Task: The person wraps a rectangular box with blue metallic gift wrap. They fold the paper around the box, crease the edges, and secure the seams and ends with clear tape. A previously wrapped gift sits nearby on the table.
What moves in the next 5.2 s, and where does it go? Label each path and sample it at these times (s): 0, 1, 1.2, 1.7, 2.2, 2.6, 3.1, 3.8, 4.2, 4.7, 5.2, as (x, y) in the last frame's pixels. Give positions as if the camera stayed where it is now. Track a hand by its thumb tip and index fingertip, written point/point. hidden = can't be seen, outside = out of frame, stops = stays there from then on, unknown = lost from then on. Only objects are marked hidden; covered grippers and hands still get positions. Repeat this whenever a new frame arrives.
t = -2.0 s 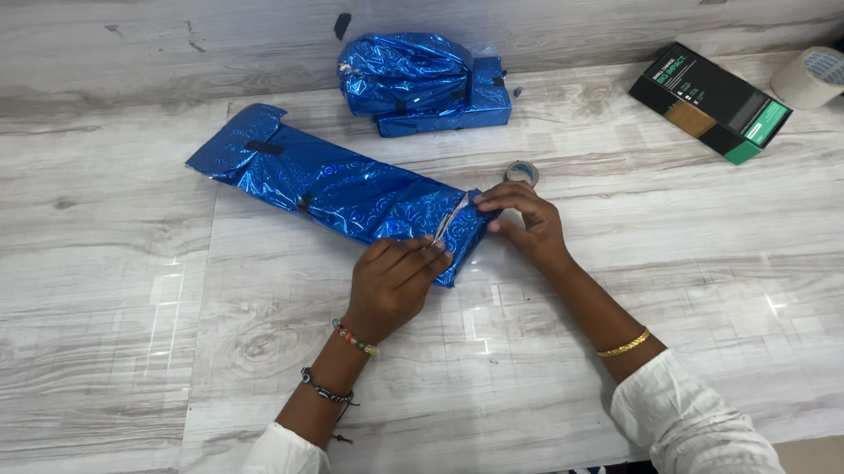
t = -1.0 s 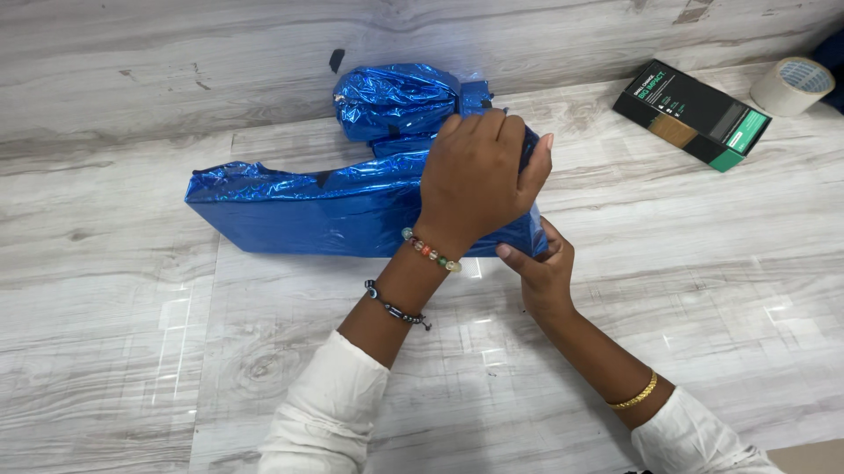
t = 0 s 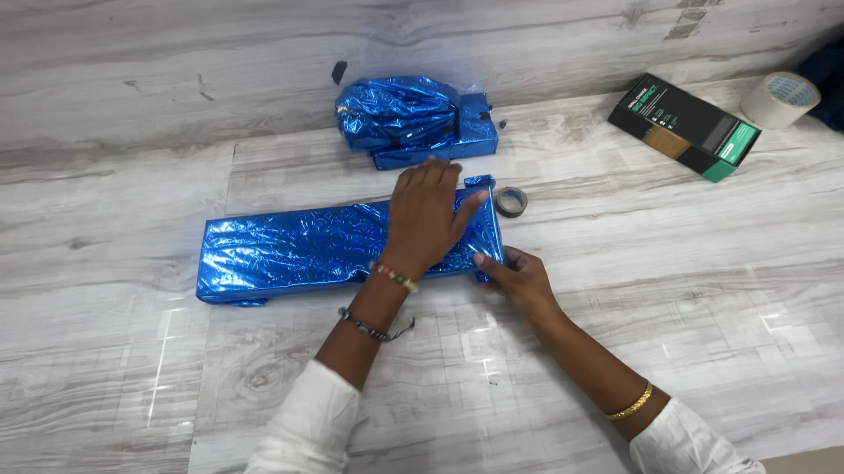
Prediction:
long box wrapped in blue metallic paper: (348, 245) (351, 243) (347, 243) (334, 255) (349, 233) (344, 233) (340, 228) (337, 230) stops
left hand: (484, 193)/(456, 167) (413, 253)/(386, 193) (452, 222)/(425, 168) (483, 206)/(443, 213) (487, 306)/(457, 247) (452, 288)/(468, 261) (442, 284)/(462, 262) (444, 288)/(459, 258) stops
right hand: (478, 258)/(479, 261) (478, 256)/(477, 260) (475, 260)/(477, 262) (467, 291)/(475, 264) (478, 246)/(474, 220) (477, 239)/(465, 227) (495, 240)/(461, 227) (343, 74)/(343, 75) (330, 68)/(340, 71) (331, 73)/(342, 73) (327, 74)/(339, 73)

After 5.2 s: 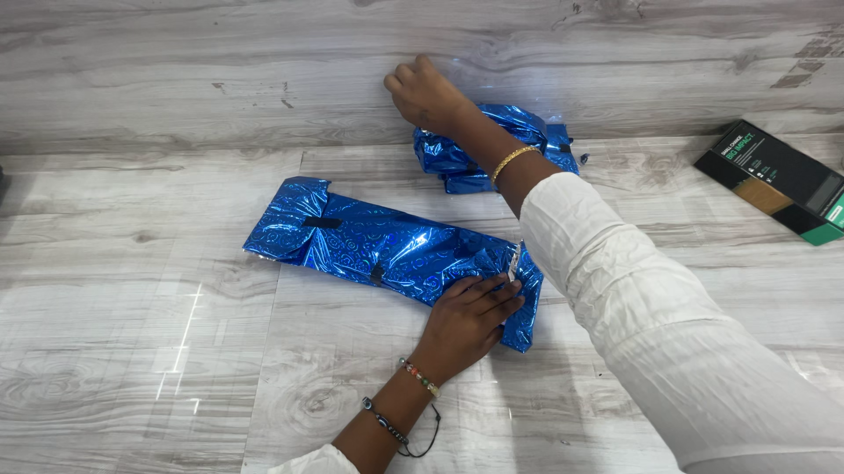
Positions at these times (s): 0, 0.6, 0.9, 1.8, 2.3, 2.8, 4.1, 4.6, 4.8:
long box wrapped in blue metallic paper: (397, 255) (398, 254) (402, 255) (407, 250) (407, 250) (405, 253) (414, 257) stops
small strip of black tape: hidden (430, 163) (527, 208) (529, 232) (550, 239) (545, 216) hidden hidden hidden
left hand: (502, 326)/(522, 302) (501, 325)/(522, 299) (501, 319)/(524, 299) (496, 341)/(520, 305) (531, 335)/(522, 309) (532, 329)/(528, 300) (540, 358)/(526, 309) (548, 375)/(543, 318) (554, 382)/(536, 330)
right hand: (406, 98)/(419, 98) (428, 167)/(433, 154) (523, 215)/(530, 189) (522, 238)/(520, 230) (543, 246)/(543, 240) (536, 218)/(536, 214) (585, 293)/(553, 282) (594, 294)/(559, 284) (589, 280)/(557, 276)

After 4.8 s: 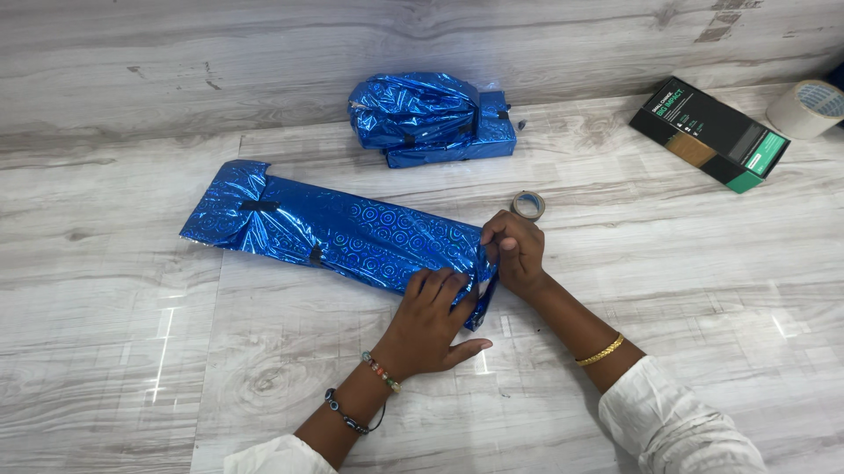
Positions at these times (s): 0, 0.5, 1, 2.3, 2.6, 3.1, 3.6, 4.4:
small strip of black tape: hidden hidden hidden hidden hidden (478, 230) (466, 236) (482, 208)
left hand: (490, 345)/(472, 297) (490, 314)/(458, 304) (471, 307)/(446, 277) (458, 320)/(462, 304) (483, 343)/(467, 315) (477, 325)/(448, 289) (486, 304)/(480, 274) (476, 305)/(465, 309)
right hand: (511, 243)/(487, 242) (437, 218)/(437, 224) (429, 223)/(431, 228) (490, 300)/(473, 272) (490, 303)/(463, 263) (498, 281)/(468, 235) (492, 280)/(458, 239) (495, 279)/(479, 201)

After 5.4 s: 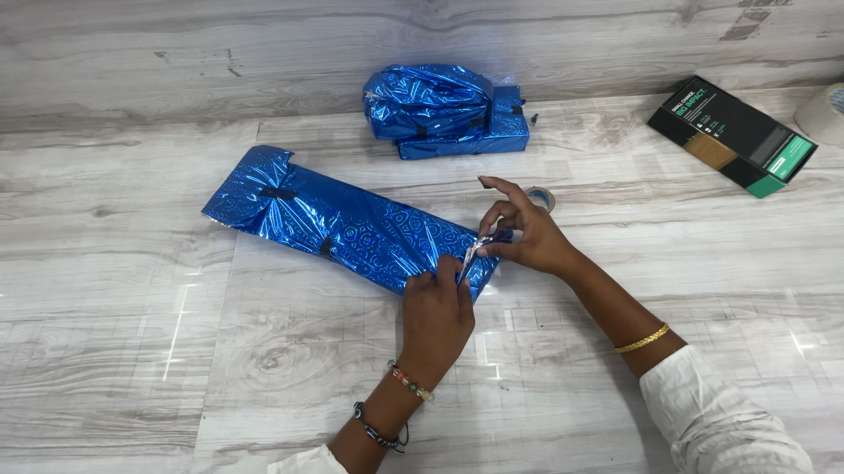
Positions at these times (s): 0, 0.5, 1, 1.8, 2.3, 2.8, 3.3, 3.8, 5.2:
small strip of black tape: (485, 183) (473, 183) (475, 184) (476, 185) (495, 184) (499, 189) (473, 213) (462, 249) (460, 252)
left hand: (469, 284)/(460, 268) (460, 284)/(464, 267) (461, 286)/(462, 272) (451, 337)/(462, 288) (448, 308)/(462, 288) stops
right hand: (479, 255)/(481, 178) (468, 241)/(469, 183) (468, 221)/(474, 186) (472, 221)/(475, 186) (494, 197)/(494, 184) (500, 199)/(500, 186) (485, 218)/(476, 211) (464, 246)/(460, 221) (457, 251)/(457, 217)

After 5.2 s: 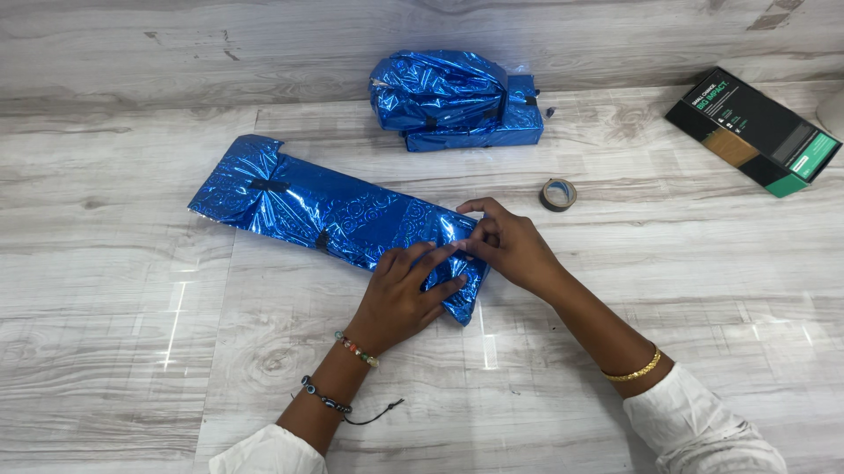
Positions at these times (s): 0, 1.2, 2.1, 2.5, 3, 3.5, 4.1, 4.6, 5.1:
right hand: (459, 247)/(460, 212) (458, 253)/(457, 217) (460, 246)/(457, 218) (462, 247)/(458, 222) (475, 245)/(478, 214) (471, 247)/(490, 251) (473, 254)/(489, 259) (473, 249)/(495, 248) (470, 267)/(488, 237)

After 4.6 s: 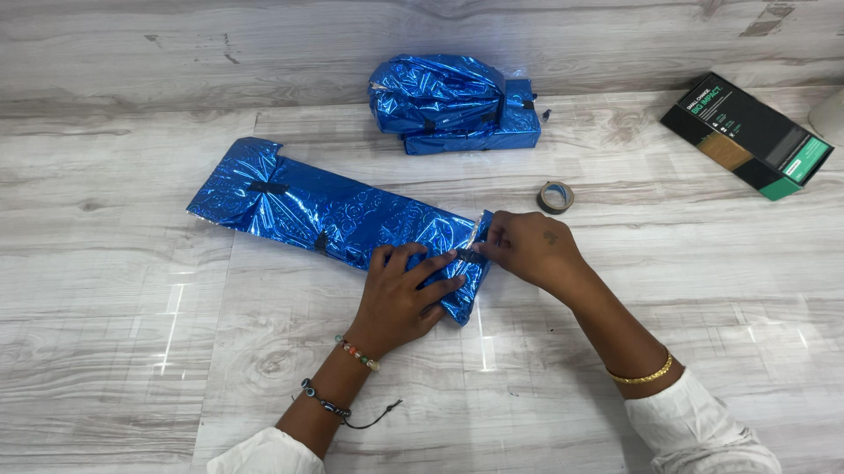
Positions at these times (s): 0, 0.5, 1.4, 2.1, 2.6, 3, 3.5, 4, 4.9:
long box wrapped in blue metallic paper: (344, 221) (344, 222) (348, 224) (350, 222) (369, 220) stops
small strip of black tape: (467, 254) (464, 254) (467, 254) (498, 229) stops
left hand: (445, 301)/(462, 282) (445, 300)/(463, 281) (441, 298)/(461, 262) (441, 295)/(449, 286) (486, 267)/(501, 246) (505, 288)/(500, 267) (501, 286)/(495, 275) stops
right hand: (474, 252)/(496, 251) (471, 269)/(488, 240) (462, 276)/(482, 218) (479, 294)/(484, 273) (526, 263)/(512, 249) (513, 242)/(511, 226) (508, 206)/(505, 193) (517, 200)/(513, 203) (513, 216)/(516, 209)

